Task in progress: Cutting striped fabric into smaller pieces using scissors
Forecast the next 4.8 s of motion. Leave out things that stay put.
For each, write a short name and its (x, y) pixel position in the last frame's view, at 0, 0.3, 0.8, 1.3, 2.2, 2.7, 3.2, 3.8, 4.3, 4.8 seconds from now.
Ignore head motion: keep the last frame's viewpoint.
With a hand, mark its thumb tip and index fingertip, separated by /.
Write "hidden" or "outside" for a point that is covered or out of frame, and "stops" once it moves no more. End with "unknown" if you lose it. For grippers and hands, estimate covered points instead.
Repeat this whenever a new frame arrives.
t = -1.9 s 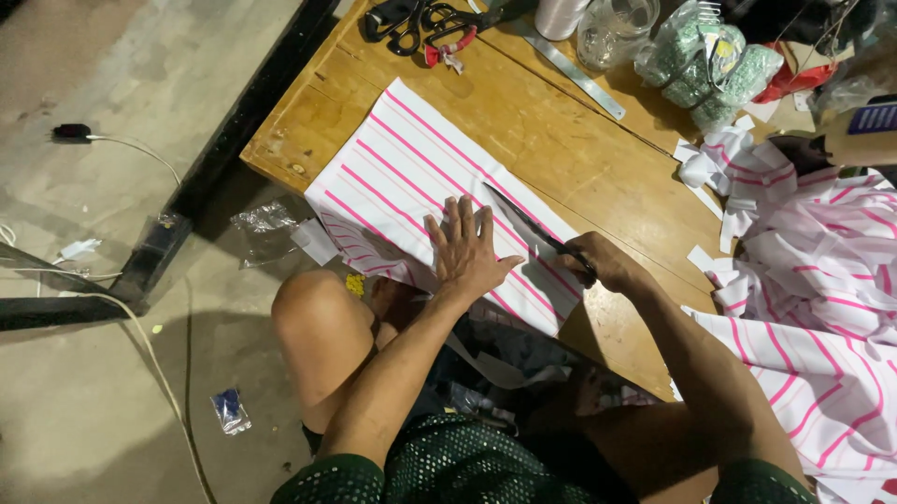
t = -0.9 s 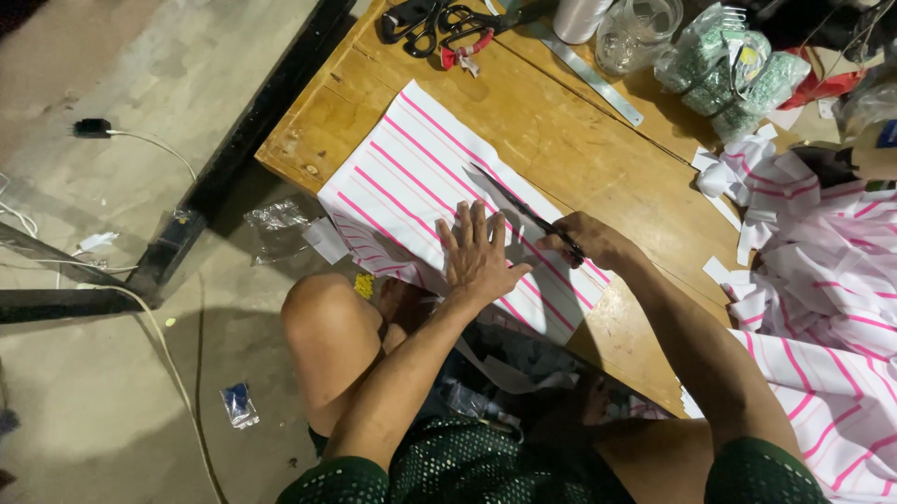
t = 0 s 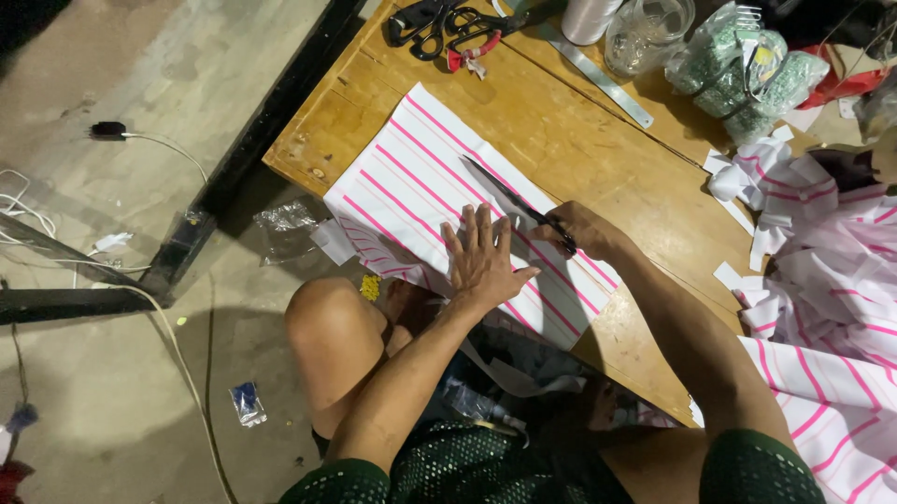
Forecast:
black-handled tailor scissors: (530, 210) (520, 204) (518, 203) (519, 206) (501, 188) (492, 182) (485, 174) (477, 163) (468, 156) (463, 151)
left hand: (537, 275)/(504, 219) (536, 274)/(505, 218) (507, 248)/(493, 222) (447, 196)/(403, 152) stops
right hand: (529, 235)/(549, 245) (522, 225)/(540, 236) (522, 224)/(538, 235) (524, 224)/(540, 235) (494, 206)/(520, 215) (493, 209)/(516, 219) (489, 198)/(509, 209) (481, 186)/(503, 198) (472, 178)/(493, 187) (463, 171)/(484, 180)

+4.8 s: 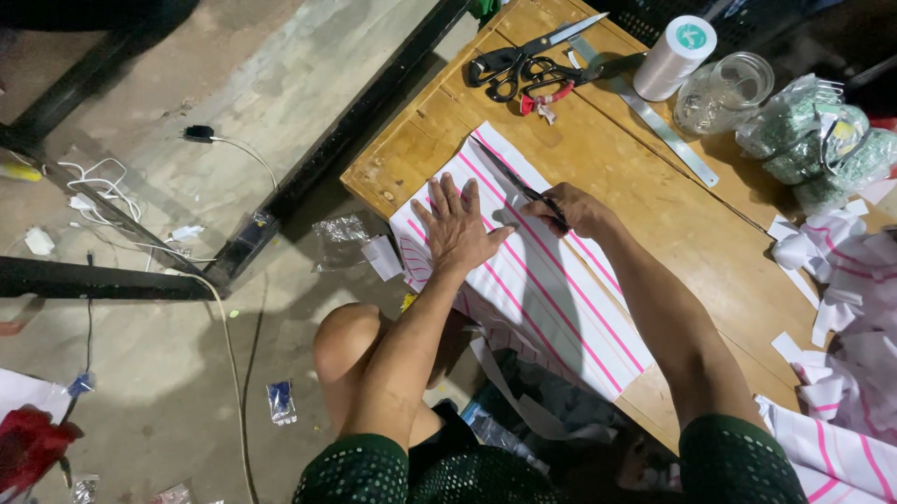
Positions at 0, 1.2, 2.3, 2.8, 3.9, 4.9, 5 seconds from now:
black-handled tailor scissors: (527, 190) (577, 222) (684, 304) (701, 317) stops
narrow strip of pink-striped fabric: hidden (560, 215) (560, 215) (559, 208) (653, 294) hidden hidden
left hand: (510, 233)/(471, 183) (507, 231)/(471, 182) (507, 226)/(474, 186) (505, 226)/(474, 188) (503, 224)/(472, 186) (497, 220)/(478, 199) (534, 242)/(499, 207)
right hand: (522, 209)/(541, 219) (572, 252)/(584, 261) (678, 352)/(691, 349) (632, 316)/(638, 289) (678, 314)/(702, 293) (552, 353)/(575, 306) (558, 344)/(579, 299)

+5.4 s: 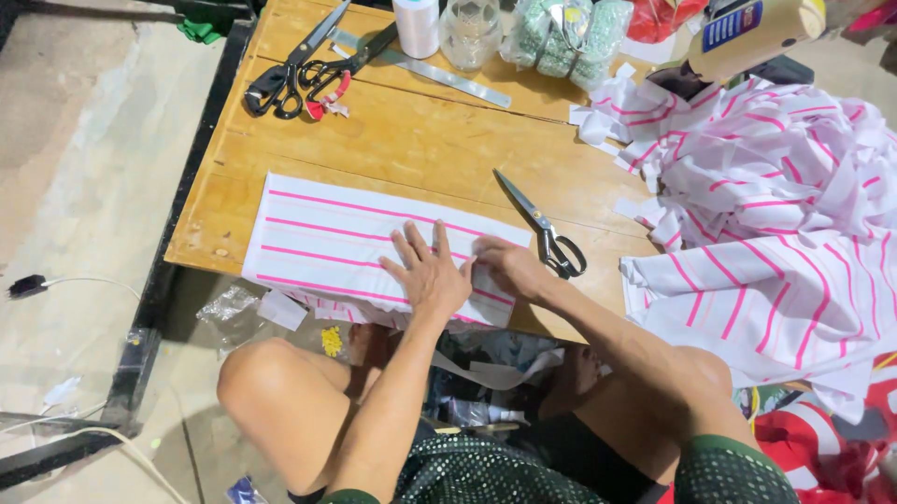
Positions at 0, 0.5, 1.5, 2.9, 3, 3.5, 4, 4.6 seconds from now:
black-handled tailor scissors: (542, 227) (545, 230) (598, 301) (572, 289) (571, 290) (568, 290) (562, 289) (554, 287)
left hand: (467, 264)/(436, 225) (481, 263)/(452, 228) (517, 291)/(476, 252) (515, 305)/(473, 264) (516, 304)/(472, 263) (462, 282)/(435, 248) (469, 294)/(432, 238) (469, 293)/(429, 238)
right hand: (485, 271)/(473, 261) (561, 274)/(565, 247) (608, 331)/(621, 335) (595, 313)/(611, 317) (596, 312)/(614, 317) (594, 312)/(612, 316) (578, 321)/(590, 317) (577, 309)/(589, 312)

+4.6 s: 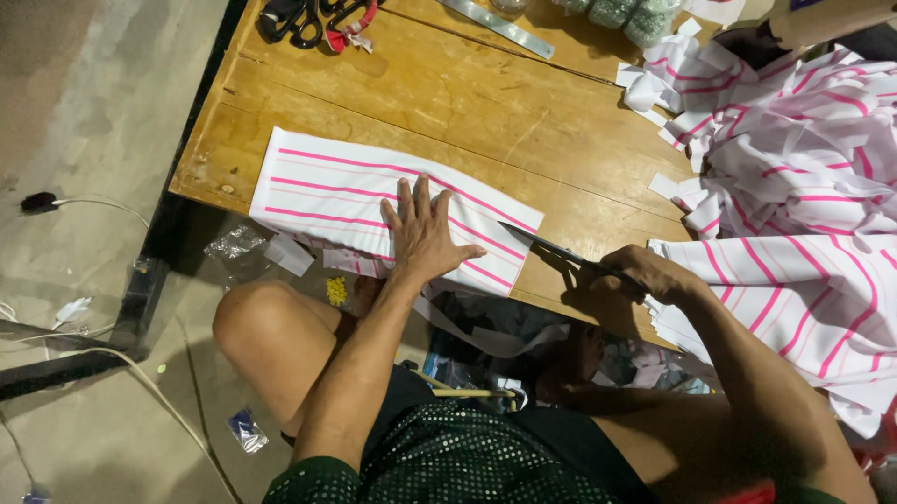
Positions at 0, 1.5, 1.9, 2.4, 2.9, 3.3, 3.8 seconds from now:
black-handled tailor scissors: (577, 260) (562, 255) (550, 249) (540, 244) (532, 243) (528, 241) (526, 247)
left hand: (482, 257)/(447, 193) (454, 238)/(406, 176) (455, 239)/(408, 177) (455, 243)/(410, 178) (456, 244)/(409, 177) (456, 242)/(411, 177) (418, 221)/(377, 166)
right hand: (595, 286)/(607, 291) (579, 285)/(589, 287) (563, 278)/(575, 279) (551, 274)/(567, 273) (544, 271)/(562, 271) (538, 268)/(561, 270) (532, 274)/(554, 278)

